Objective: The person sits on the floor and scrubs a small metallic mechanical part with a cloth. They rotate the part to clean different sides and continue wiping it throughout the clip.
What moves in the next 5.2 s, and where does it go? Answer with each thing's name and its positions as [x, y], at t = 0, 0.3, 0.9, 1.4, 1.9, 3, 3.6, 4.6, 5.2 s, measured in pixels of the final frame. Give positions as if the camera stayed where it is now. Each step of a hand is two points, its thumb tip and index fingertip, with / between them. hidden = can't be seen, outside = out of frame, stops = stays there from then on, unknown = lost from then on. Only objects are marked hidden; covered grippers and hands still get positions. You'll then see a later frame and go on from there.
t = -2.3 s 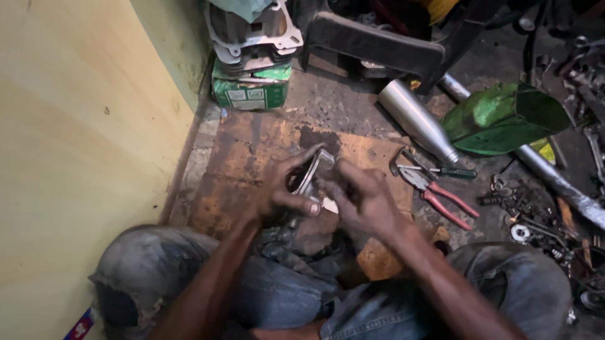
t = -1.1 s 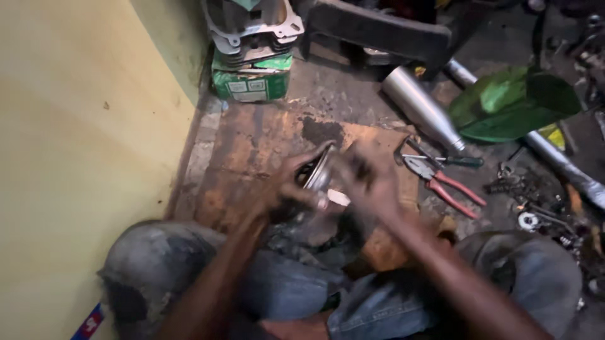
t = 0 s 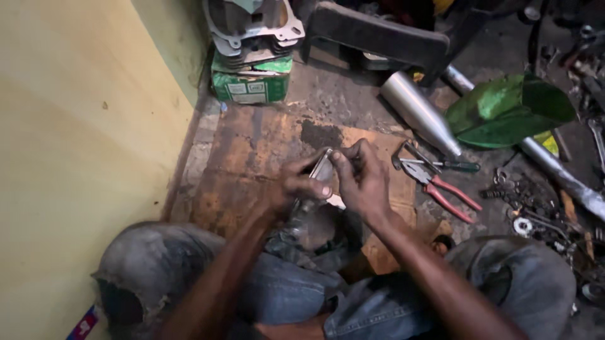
small silver metal engine cover: [317, 176] [315, 172] [318, 177] [316, 177] [317, 177] [303, 160] stops
small reddish-brown abrasive cloth: hidden hidden hidden [332, 186] [334, 188] [350, 164] hidden [333, 198] [328, 199]
left hand: [322, 190]/[338, 159] [316, 185]/[331, 152] [338, 208]/[323, 143] [326, 215]/[325, 141] [326, 216]/[321, 141] [327, 194]/[296, 117] [329, 184]/[303, 128] [333, 194]/[294, 124] [323, 180]/[300, 122]
right hand: [336, 156]/[346, 163] [339, 161]/[345, 165] [337, 156]/[346, 162] [332, 182]/[337, 183] [334, 193]/[332, 185] [361, 176]/[343, 164] [336, 164]/[341, 165] [342, 159]/[339, 165] [330, 172]/[337, 182]

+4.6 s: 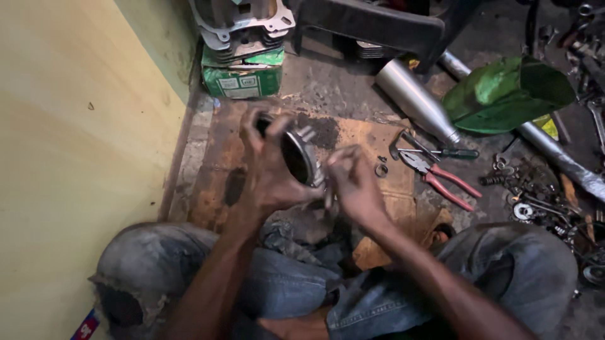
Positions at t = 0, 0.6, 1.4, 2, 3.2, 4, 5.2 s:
small silver metal engine cover: [295, 154] [295, 153] [308, 161] [293, 153] [296, 152] [295, 158] [308, 175]
small reddish-brown abrasive cloth: [329, 192] [323, 193] [331, 194] [338, 194] [339, 196] [334, 205] hidden
left hand: [328, 188]/[285, 117] [318, 173]/[292, 115] [331, 191]/[306, 129] [328, 179]/[286, 124] [328, 176]/[290, 123] [323, 182]/[288, 124] [320, 203]/[314, 127]
right hand: [336, 152]/[334, 159] [324, 165]/[332, 175] [338, 139]/[346, 145] [326, 167]/[330, 174] [326, 177]/[332, 181] [323, 184]/[328, 186] [346, 173]/[329, 176]

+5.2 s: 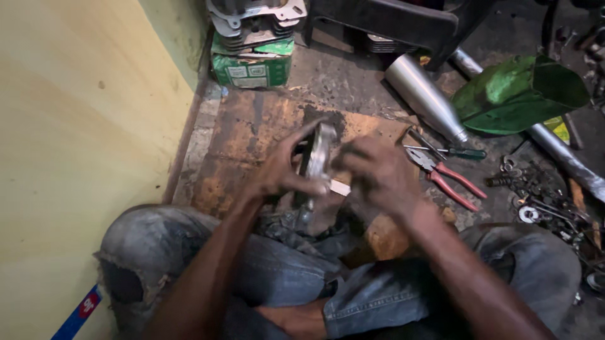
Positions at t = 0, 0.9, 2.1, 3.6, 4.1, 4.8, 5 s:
small silver metal engine cover: [315, 164] [304, 158] [305, 158] [305, 157] [294, 148] [299, 149] [300, 149]
small reddish-brown abrasive cloth: hidden [308, 173] hidden [330, 162] hidden hidden hidden
left hand: [325, 193]/[322, 117] [296, 150]/[315, 131] [294, 139]/[308, 142] [290, 130]/[309, 142] [312, 148]/[268, 118] [312, 146]/[275, 113] [307, 150]/[280, 115]
right hand: [353, 164]/[335, 166] [321, 142]/[331, 154] [337, 145]/[341, 148] [332, 141]/[338, 149] [329, 143]/[335, 156] [330, 140]/[334, 147] [331, 138]/[337, 152]

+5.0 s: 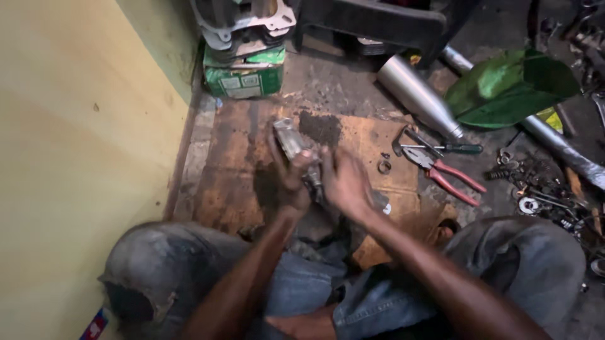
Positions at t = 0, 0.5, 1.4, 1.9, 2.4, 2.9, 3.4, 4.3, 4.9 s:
small silver metal engine cover: [298, 155] [302, 160] [307, 169] [308, 177] [307, 171] [310, 173] [311, 176] [309, 173] [306, 173]
small reddish-brown abrasive cloth: hidden hidden [332, 158] hidden hidden hidden [328, 166] [323, 169] hidden
left hand: [305, 156]/[276, 121] [308, 156]/[273, 120] [280, 132]/[306, 139] [298, 139]/[316, 144] [298, 143]/[311, 144] [300, 141]/[319, 147] [300, 140]/[315, 146] [299, 142]/[319, 151] [284, 137]/[315, 141]
right hand: [329, 142]/[335, 155] [329, 145]/[336, 151] [328, 139]/[336, 143] [315, 176]/[315, 170] [305, 176]/[319, 167] [317, 170]/[327, 169] [330, 167]/[325, 164] [325, 163]/[330, 162] [312, 163]/[327, 149]

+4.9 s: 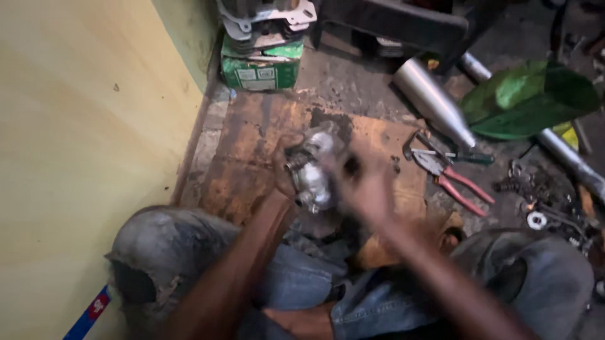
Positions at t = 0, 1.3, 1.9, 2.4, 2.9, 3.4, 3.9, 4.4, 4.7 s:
small reddish-brown abrasive cloth: hidden hidden hidden [328, 179] [323, 170] [349, 145] [325, 183] [324, 188] [339, 145]
left hand: [295, 134]/[326, 140] [303, 148]/[330, 143] [311, 146]/[339, 149] [307, 142]/[335, 146] [291, 136]/[333, 141] [294, 133]/[332, 140] [301, 142]/[327, 150] [297, 131]/[324, 146] [301, 131]/[330, 148]
right hand: [323, 162]/[339, 149] [342, 139]/[349, 145] [343, 155]/[356, 150] [342, 152]/[355, 141] [334, 163]/[346, 155] [345, 160]/[357, 126] [336, 157]/[332, 161] [338, 157]/[335, 153] [339, 143]/[341, 152]

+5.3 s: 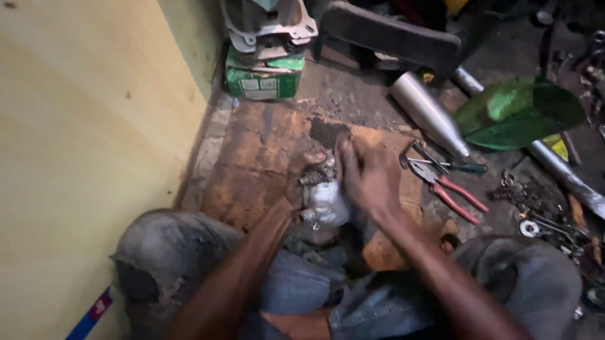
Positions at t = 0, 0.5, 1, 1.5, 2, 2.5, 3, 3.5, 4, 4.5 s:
small silver metal engine cover: [323, 192] [320, 174] [319, 181] [307, 171] [307, 175] [308, 174] [307, 178] [312, 173] [297, 163] [281, 155]
small reddish-brown abrasive cloth: [340, 151] [322, 217] [352, 170] [320, 180] hidden hidden hidden hidden hidden hidden
left hand: [303, 140]/[332, 159] [278, 128]/[312, 148] [286, 123]/[321, 143] [288, 129]/[313, 145] [305, 136]/[324, 149] [302, 135]/[320, 148] [297, 125]/[316, 146] [289, 127]/[327, 147] [273, 125]/[303, 133] [248, 129]/[285, 125]
right hand: [341, 149]/[346, 157] [325, 198]/[327, 206] [353, 159]/[360, 138] [312, 201]/[326, 159] [302, 220]/[324, 152] [308, 217]/[318, 160] [310, 200]/[325, 142] [312, 190]/[334, 132] [303, 234]/[320, 151] [305, 226]/[311, 151]

